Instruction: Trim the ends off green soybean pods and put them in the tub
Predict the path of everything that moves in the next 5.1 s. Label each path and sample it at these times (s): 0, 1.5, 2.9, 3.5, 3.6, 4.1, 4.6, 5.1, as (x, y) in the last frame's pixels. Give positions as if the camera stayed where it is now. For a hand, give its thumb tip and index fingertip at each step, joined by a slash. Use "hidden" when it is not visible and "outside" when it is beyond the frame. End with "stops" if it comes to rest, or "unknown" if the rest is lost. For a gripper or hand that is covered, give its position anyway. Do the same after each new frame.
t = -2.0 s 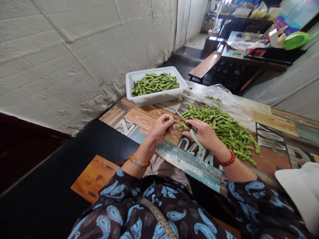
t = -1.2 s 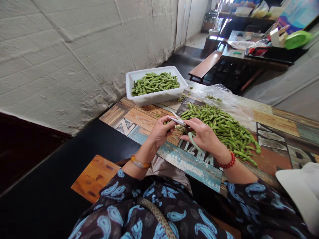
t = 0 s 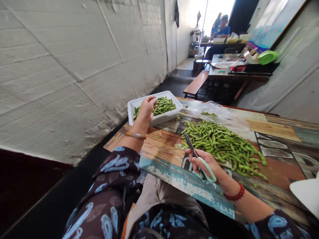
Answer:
scissors with pale green handles: (196, 157) (220, 134) (217, 138) (205, 134) (205, 135) (202, 141) (199, 140) (199, 141)
left hand: (157, 100)/(155, 98) (201, 141)/(205, 135) (196, 132)/(193, 133) (189, 127)/(191, 128) (188, 126)/(190, 127) (190, 127)/(189, 127) (192, 130)/(191, 132) (192, 130)/(190, 131)
right hand: (190, 157)/(185, 153) (218, 131)/(214, 126) (211, 138)/(209, 132) (196, 134)/(199, 124) (196, 135)/(198, 125) (193, 143)/(194, 132) (190, 144)/(192, 133) (191, 143)/(191, 135)

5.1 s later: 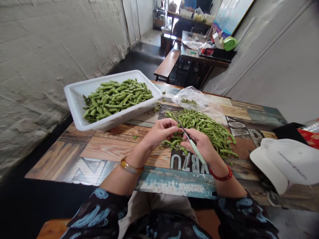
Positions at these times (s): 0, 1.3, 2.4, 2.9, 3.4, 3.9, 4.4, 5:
scissors with pale green handles: (189, 140) (188, 138) (192, 134) (193, 133) (190, 134) (188, 138) (187, 138) (189, 134)
green soybean pod: hidden hidden (180, 126) (179, 126) (176, 122) (178, 124) (178, 128) (171, 119)
left hand: (182, 128)/(178, 129) (178, 123)/(172, 123) (173, 126)/(182, 126) (178, 129)/(177, 128) (178, 122)/(174, 125) (179, 126)/(175, 129) (178, 125)/(174, 129) (176, 120)/(171, 122)
right hand: (180, 144)/(178, 133) (179, 143)/(178, 137) (184, 134)/(182, 127) (185, 133)/(183, 126) (183, 138)/(180, 129) (179, 142)/(177, 132) (179, 140)/(176, 134) (185, 135)/(178, 130)

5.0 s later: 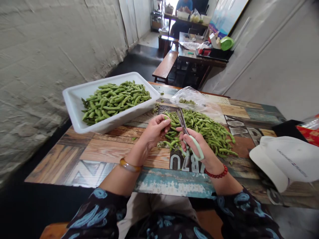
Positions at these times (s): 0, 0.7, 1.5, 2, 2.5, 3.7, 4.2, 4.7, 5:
scissors with pale green handles: (187, 135) (185, 138) (185, 137) (184, 138) (191, 133) (185, 140) stops
green soybean pod: hidden hidden hidden hidden (167, 124) (173, 126) (174, 127) stops
left hand: (173, 121)/(168, 123) (174, 121)/(166, 124) (172, 119)/(165, 122) (174, 121)/(167, 124) (169, 125)/(167, 126) (173, 124)/(170, 125) (174, 126)/(171, 128) (175, 128)/(173, 130) (174, 129)/(172, 131)
right hand: (182, 135)/(176, 131) (180, 140)/(173, 134) (181, 139)/(174, 133) (179, 140)/(173, 135) (187, 132)/(182, 128) (177, 145)/(173, 136) stops

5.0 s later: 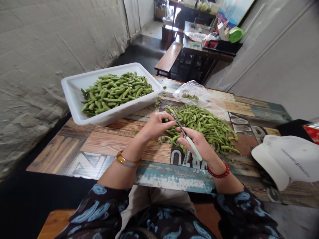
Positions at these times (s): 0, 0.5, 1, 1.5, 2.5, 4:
scissors with pale green handles: (186, 136) (188, 133) (189, 133) (188, 133) (197, 127) (187, 135)
green soybean pod: (175, 123) (172, 116) (178, 123) (179, 122) hidden hidden
left hand: (177, 124)/(174, 125) (174, 116)/(169, 115) (182, 120)/(174, 121) (183, 120)/(174, 121) (175, 114)/(170, 118) (181, 123)/(175, 123)
right hand: (177, 138)/(175, 132) (182, 135)/(177, 128) (181, 137)/(178, 128) (180, 137)/(178, 129) (195, 126)/(188, 120) (180, 138)/(179, 135)

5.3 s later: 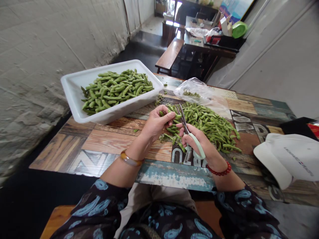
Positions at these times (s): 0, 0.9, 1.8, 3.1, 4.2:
scissors with pale green handles: (188, 133) (194, 128) (190, 131) (187, 136) (188, 133)
green soybean pod: hidden (176, 121) (177, 119) (174, 123) (170, 113)
left hand: (178, 113)/(168, 116) (178, 121)/(177, 122) (178, 117)/(175, 116) (180, 122)/(172, 125) (172, 110)/(165, 110)
right hand: (182, 135)/(177, 128) (190, 128)/(183, 123) (184, 133)/(178, 126) (180, 139)/(175, 132) (181, 137)/(176, 129)

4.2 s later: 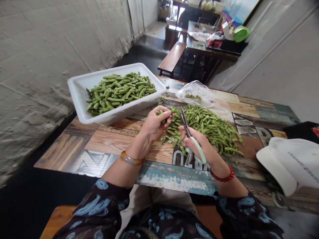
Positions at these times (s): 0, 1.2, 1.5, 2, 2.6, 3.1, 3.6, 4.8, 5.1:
left hand: (174, 112)/(167, 112) (170, 109)/(166, 113) (175, 126)/(175, 128) (175, 124)/(174, 124) (177, 118)/(175, 115) (182, 122)/(178, 119) (183, 124)/(176, 125) (180, 119)/(173, 119) (180, 119)/(173, 119)
right hand: (183, 139)/(178, 131) (191, 132)/(184, 126) (190, 132)/(184, 127) (189, 132)/(183, 126) (186, 136)/(181, 129) (184, 137)/(180, 131) (181, 140)/(177, 133) stops

